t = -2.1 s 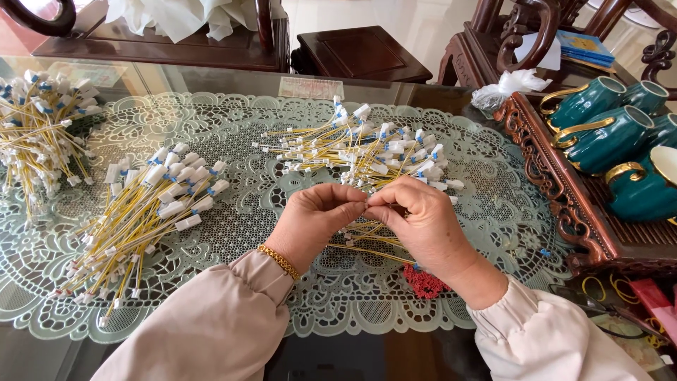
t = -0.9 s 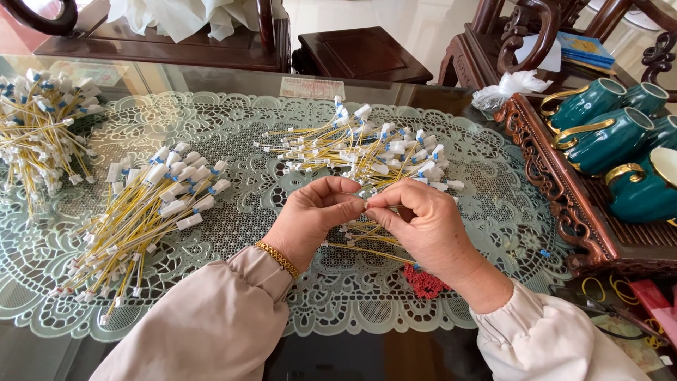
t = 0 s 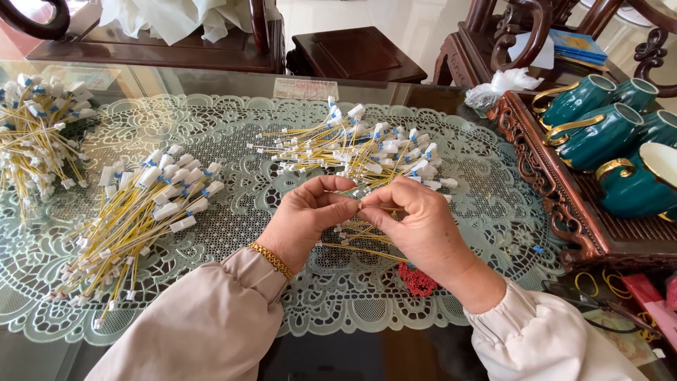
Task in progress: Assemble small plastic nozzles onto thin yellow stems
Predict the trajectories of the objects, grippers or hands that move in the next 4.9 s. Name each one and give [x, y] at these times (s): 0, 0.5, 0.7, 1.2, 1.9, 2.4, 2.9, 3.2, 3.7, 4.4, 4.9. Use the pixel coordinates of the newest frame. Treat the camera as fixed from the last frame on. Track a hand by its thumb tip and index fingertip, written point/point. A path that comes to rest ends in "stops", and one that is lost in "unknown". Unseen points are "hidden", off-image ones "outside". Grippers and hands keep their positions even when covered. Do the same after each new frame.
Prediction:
small bunch of yellow stems: [366, 237] [366, 237] [366, 237] [366, 237] [392, 228] [399, 218] [187, 156] [141, 205] hidden hidden hidden
yellow stem with white ends: hidden hidden hidden hidden hidden hidden hidden hidden [385, 188] [388, 206] [395, 210]
left hand: [361, 208]/[354, 186] [364, 214]/[359, 184] [363, 210]/[358, 183] [364, 209]/[366, 189] [357, 230]/[349, 232] [364, 220]/[358, 219] [139, 201]/[140, 193] [147, 226]/[116, 202] [358, 209]/[363, 191] [362, 213]/[364, 205] [352, 212]/[357, 205]
right hand: [362, 209]/[362, 205] [361, 213]/[363, 212] [371, 214]/[367, 213] [374, 204]/[366, 201] [423, 189]/[417, 175] [445, 167]/[440, 150] [436, 177]/[434, 160] [418, 194]/[413, 185] [391, 175]/[390, 171] [395, 210]/[400, 209] [405, 235]/[410, 242]

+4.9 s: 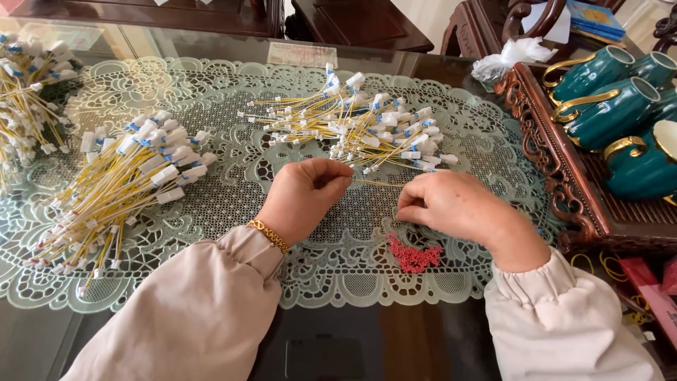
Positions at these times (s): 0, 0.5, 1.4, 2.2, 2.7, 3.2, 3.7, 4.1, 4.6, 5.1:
yellow stem with white ends: [389, 184] [379, 182] [391, 186] [389, 190] [394, 186] [385, 185] [376, 199] stops
left hand: [344, 185]/[350, 177] [351, 183]/[354, 176] [363, 187]/[355, 171] [361, 188]/[357, 170] [362, 188]/[358, 164] [353, 192]/[357, 168] [341, 188]/[350, 180] [376, 170]/[374, 159] [371, 150]/[364, 149] [351, 165]/[357, 164]
right hand: [398, 210]/[402, 217] [388, 193]/[384, 192] [369, 183]/[365, 180] [363, 188]/[364, 188] [376, 192]/[370, 189] [398, 179]/[388, 177] [405, 208]/[408, 213] [404, 195]/[407, 204] [426, 165]/[423, 167] [396, 181]/[393, 182]

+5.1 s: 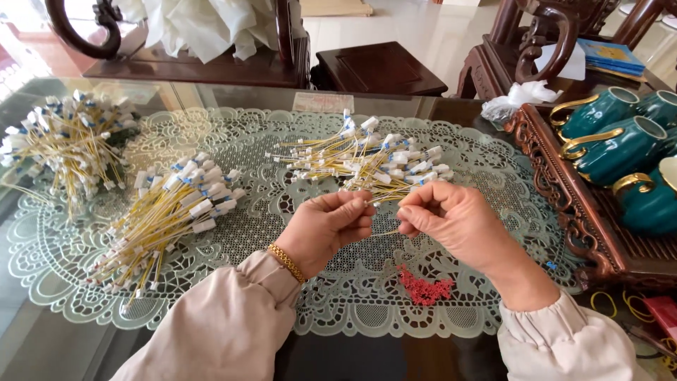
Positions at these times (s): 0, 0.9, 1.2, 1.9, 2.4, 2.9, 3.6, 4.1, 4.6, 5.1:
yellow stem with white ends: [396, 197] [394, 211] [393, 213] [399, 216] [397, 213] [399, 210] [413, 213] [415, 217] [393, 233] [387, 236]
left hand: [363, 201]/[370, 199] [369, 206]/[366, 211] [372, 208]/[368, 205] [372, 212]/[369, 202] [369, 209]/[369, 198] [364, 207]/[367, 196] [369, 212]/[371, 193] [381, 221]/[379, 196] [363, 232]/[370, 231] [365, 228]/[367, 225]
right hand: [403, 215]/[401, 216] [392, 212]/[384, 207] [390, 215]/[379, 202] [385, 217]/[382, 216] [382, 215]/[378, 215] [382, 215]/[378, 209] [391, 219]/[384, 215] [392, 218]/[383, 215] [401, 190]/[396, 186] [374, 148]/[362, 148]

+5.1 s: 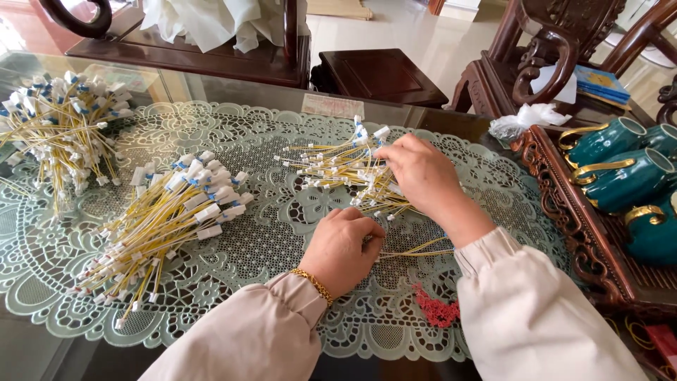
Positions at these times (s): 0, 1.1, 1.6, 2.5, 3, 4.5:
yellow stem with white ends: hidden [398, 199] [406, 225] [420, 228] [389, 218] [400, 232]
left hand: [377, 242]/[379, 239] [381, 212]/[379, 199] [385, 222]/[387, 219] stops
right hand: [392, 160]/[378, 158] [403, 194]/[395, 193] [406, 222]/[396, 217] [409, 252]/[407, 259] [388, 215]/[394, 217] [402, 210]/[396, 216]

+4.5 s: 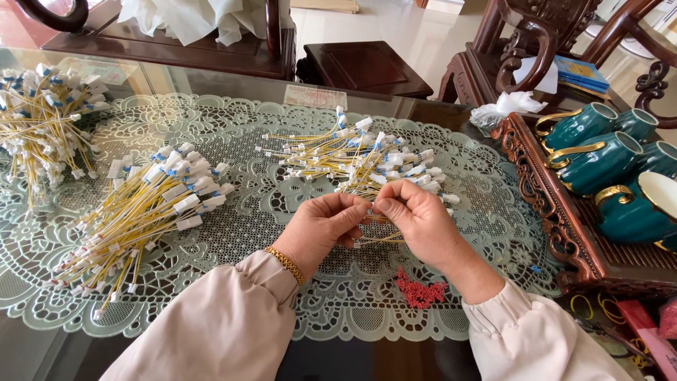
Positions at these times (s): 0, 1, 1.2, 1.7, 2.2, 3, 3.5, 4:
yellow stem with white ends: [381, 218] [372, 194] [381, 198] [390, 209] [382, 203] [383, 209] [382, 212] [374, 203]
left hand: [366, 208]/[367, 209] [333, 175]/[339, 175] [340, 184]/[343, 185] [355, 205]/[357, 203] [345, 190]/[348, 188] [346, 199]/[347, 194] [349, 200]/[350, 195] [351, 201]/[355, 198]
right hand: [381, 196]/[376, 202] [373, 229]/[371, 229] [393, 217]/[389, 220] [403, 249]/[404, 258] [401, 250]/[399, 262] [343, 254]/[343, 255] [323, 261]/[328, 260] [376, 208]/[369, 207]

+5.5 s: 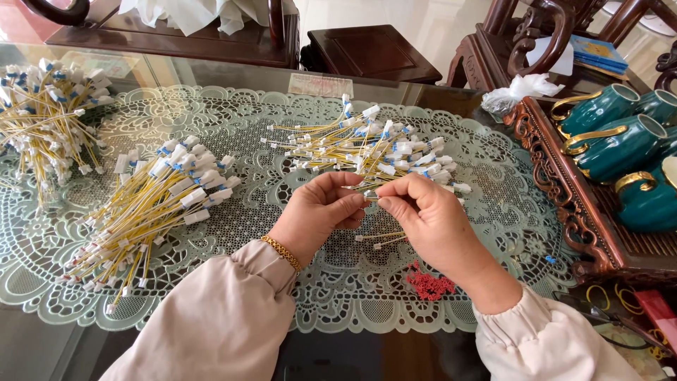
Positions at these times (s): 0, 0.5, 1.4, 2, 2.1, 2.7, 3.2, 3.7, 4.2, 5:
yellow stem with white ends: [394, 198] [396, 204] [401, 205] [404, 221] [391, 229] stops
yellow stem with white ends: hidden hidden hidden hidden hidden [363, 144] [384, 193] [385, 202] [400, 191] [396, 188]
left hand: [364, 198]/[361, 184] [369, 204]/[365, 185] [369, 205]/[367, 182] [365, 216]/[374, 207] [367, 226]/[375, 221] [363, 204]/[368, 192] [370, 197]/[372, 190] [372, 206]/[371, 202] [367, 199]/[366, 202] [364, 199]/[360, 201]
right hand: [386, 193]/[381, 195] [375, 199]/[372, 198] [383, 209]/[376, 206] [420, 167]/[410, 165] [404, 156]/[401, 148] [364, 124]/[358, 125] [382, 185]/[379, 187] [384, 196]/[379, 199] [415, 234]/[414, 241] [405, 226]/[404, 228]

